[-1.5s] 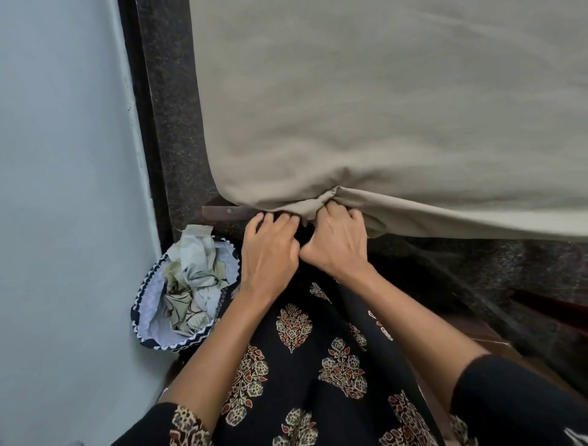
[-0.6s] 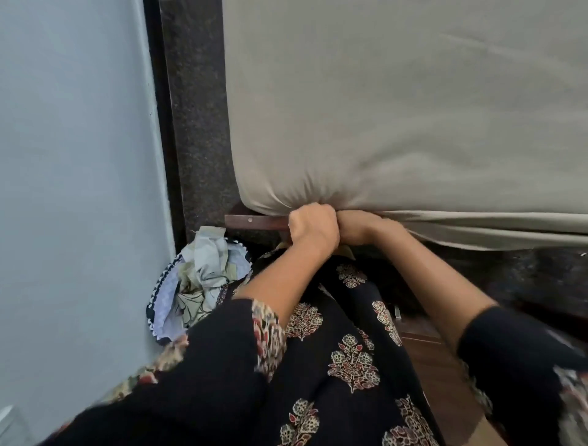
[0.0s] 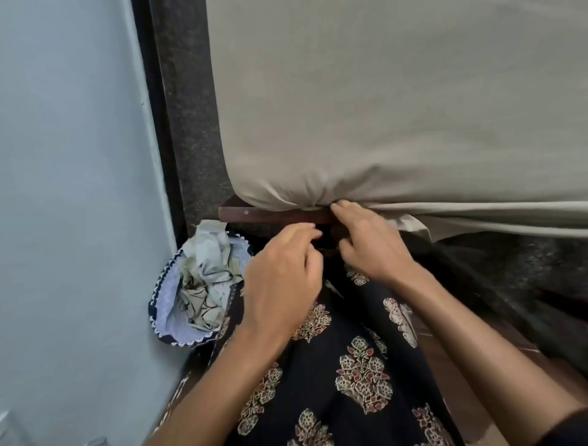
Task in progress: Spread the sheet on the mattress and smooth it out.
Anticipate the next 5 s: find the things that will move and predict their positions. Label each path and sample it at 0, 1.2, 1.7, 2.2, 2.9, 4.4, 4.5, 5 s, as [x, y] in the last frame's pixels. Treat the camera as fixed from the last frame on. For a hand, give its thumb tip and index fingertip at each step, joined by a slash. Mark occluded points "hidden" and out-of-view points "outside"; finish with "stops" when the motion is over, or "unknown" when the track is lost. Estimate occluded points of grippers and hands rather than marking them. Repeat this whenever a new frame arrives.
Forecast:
grey-beige bed sheet: [395, 106] [408, 89] [425, 97] [427, 88] [461, 119] [485, 104] [477, 101] [476, 102]
left hand: [308, 243]/[319, 222] [249, 196]/[251, 202] [257, 207]/[249, 205] [228, 194]/[230, 180] [418, 219]/[425, 239] [412, 251]/[418, 221] [414, 251]/[415, 221] [434, 221]/[421, 213]
right hand: [345, 235]/[331, 200] [321, 234]/[323, 226] [316, 223]/[321, 219] [321, 235]/[327, 206] [479, 226]/[483, 225] [458, 236]/[450, 220] [456, 236]/[449, 219] [457, 240]/[453, 235]

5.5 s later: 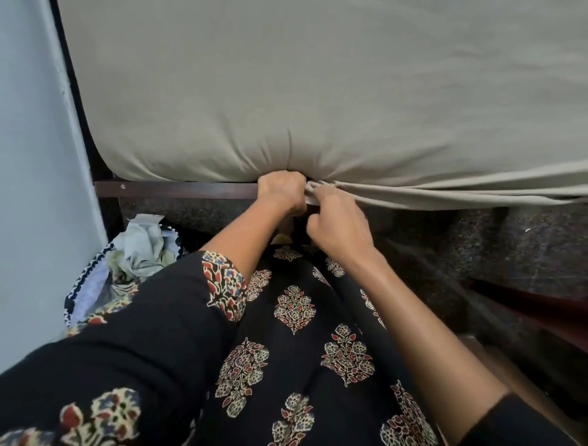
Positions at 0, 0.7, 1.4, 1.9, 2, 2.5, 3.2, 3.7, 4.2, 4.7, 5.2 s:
grey-beige bed sheet: [331, 97] [335, 82] [322, 88] [353, 111] [363, 97] [386, 112] [385, 91] [371, 94] [420, 95] [459, 86] [471, 90]
left hand: [302, 198]/[297, 190] [286, 210]/[296, 189] [303, 191]/[304, 185] [372, 237]/[355, 214] [380, 224]/[374, 204] [391, 232]/[394, 195] [395, 194]/[396, 193] [421, 206]/[411, 189] [431, 198]/[411, 192] [464, 236]/[467, 203] [485, 211]/[479, 190]
right hand: [323, 214]/[314, 189] [315, 215]/[313, 209] [312, 194]/[311, 188] [418, 217]/[408, 195] [427, 213]/[415, 193] [431, 221]/[427, 197] [410, 199]/[409, 193] [410, 204]/[407, 199] [451, 221]/[437, 188] [533, 223]/[516, 199] [517, 226]/[516, 200]

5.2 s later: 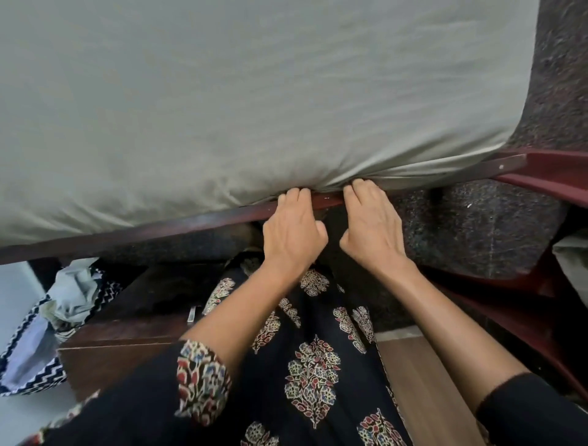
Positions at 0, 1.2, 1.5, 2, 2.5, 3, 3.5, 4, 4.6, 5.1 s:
grey-beige bed sheet: [257, 103] [273, 94] [320, 93] [322, 92] [315, 90] [299, 71] [302, 77] [315, 78] [236, 77] [236, 77]
left hand: [308, 223]/[306, 200] [320, 214]/[310, 203] [386, 213]/[381, 207] [407, 223]/[417, 183] [426, 208]/[422, 175] [422, 202]/[439, 173] [411, 187]/[418, 179] [425, 184]/[431, 174] [310, 204]/[321, 194] [100, 247]/[99, 237]
right hand: [355, 230]/[351, 203] [345, 201]/[347, 186] [353, 213]/[348, 196] [459, 209]/[450, 177] [431, 177]/[428, 182] [434, 190]/[432, 178] [503, 152]/[501, 149] [506, 145]/[498, 151] [345, 203]/[335, 204] [183, 229]/[181, 218]

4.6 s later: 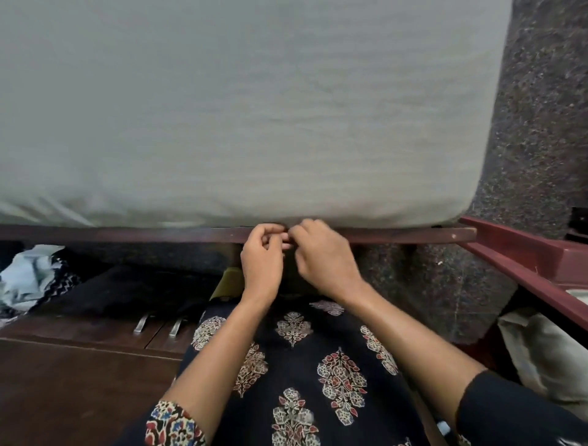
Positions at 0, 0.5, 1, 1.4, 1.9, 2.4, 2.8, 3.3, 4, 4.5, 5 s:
grey-beige bed sheet: [248, 112] [248, 112] [248, 112] [23, 70] [65, 73] [85, 78] [95, 85] [193, 92] [305, 80] [327, 72] [237, 42]
left hand: [274, 237]/[284, 230] [58, 240]/[60, 229] outside outside outside outside [10, 186]/outside [196, 203]/[180, 162] [430, 185]/[436, 148] [410, 168]/[419, 132] [228, 100]/[199, 76]
right hand: [303, 244]/[295, 242] [144, 239]/[145, 228] outside/[7, 226] outside/[5, 231] [1, 232]/[11, 231] outside/[3, 236] [37, 199]/[37, 161] [264, 226]/[266, 186] [468, 198]/[463, 198] [486, 203]/[478, 199] [295, 119]/[295, 75]

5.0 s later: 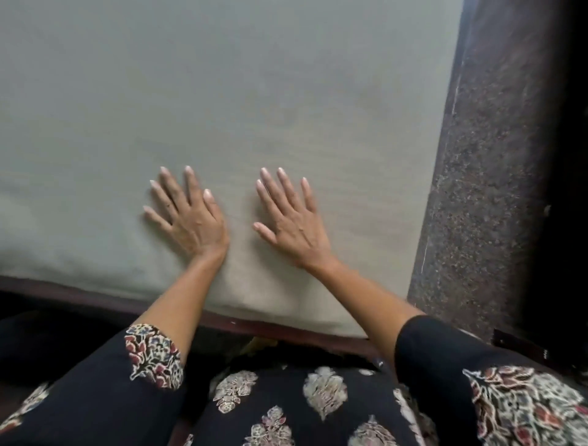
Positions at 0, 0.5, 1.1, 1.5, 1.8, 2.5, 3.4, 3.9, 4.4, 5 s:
grey-beige bed sheet: [225, 156] [221, 154] [276, 118] [285, 118] [277, 112] [318, 104] [298, 66] [277, 63] [254, 82] [215, 81]
left hand: [206, 194]/[187, 170] [207, 196]/[186, 171] [272, 249]/[241, 243] [269, 243]/[238, 239] [270, 247]/[239, 240] [333, 287]/[299, 292] [359, 136]/[329, 134] [362, 128]/[329, 126] [358, 123]/[344, 110] [214, 162]/[177, 164]
right hand: [259, 223]/[267, 188] [256, 220]/[258, 177] [261, 226]/[257, 180] [260, 228]/[259, 180] [260, 231]/[258, 183] [332, 288]/[301, 277] [385, 69]/[357, 49] [368, 60]/[341, 39] [285, 128]/[252, 115] [256, 101]/[232, 79]

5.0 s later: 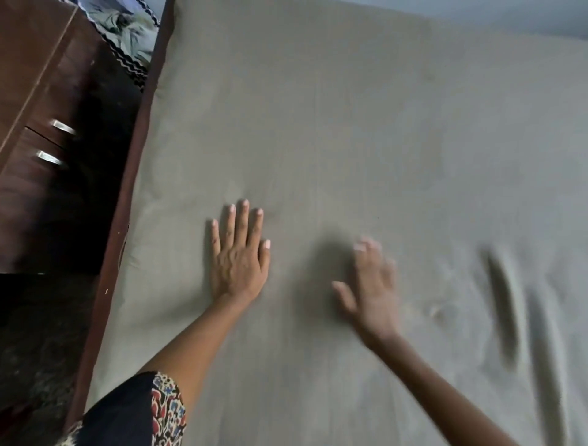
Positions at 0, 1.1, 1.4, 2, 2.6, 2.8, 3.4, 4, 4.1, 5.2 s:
grey-beige bed sheet: [354, 230] [377, 171] [397, 165] [444, 195] [466, 238] [471, 255] [501, 284] [587, 303] outside outside
left hand: [271, 245]/[264, 212] [387, 157]/[368, 130] [382, 158]/[366, 133] [387, 163]/[370, 138] [550, 333]/[544, 292] [544, 382]/[549, 353] outside/[576, 367] outside outside outside
right hand: [337, 277]/[356, 248] [443, 151]/[458, 139] [295, 129]/[289, 100] [501, 153]/[518, 134] [398, 250]/[401, 214] [509, 263]/[515, 230] [585, 285]/outside outside/[542, 398] outside/[582, 390] outside

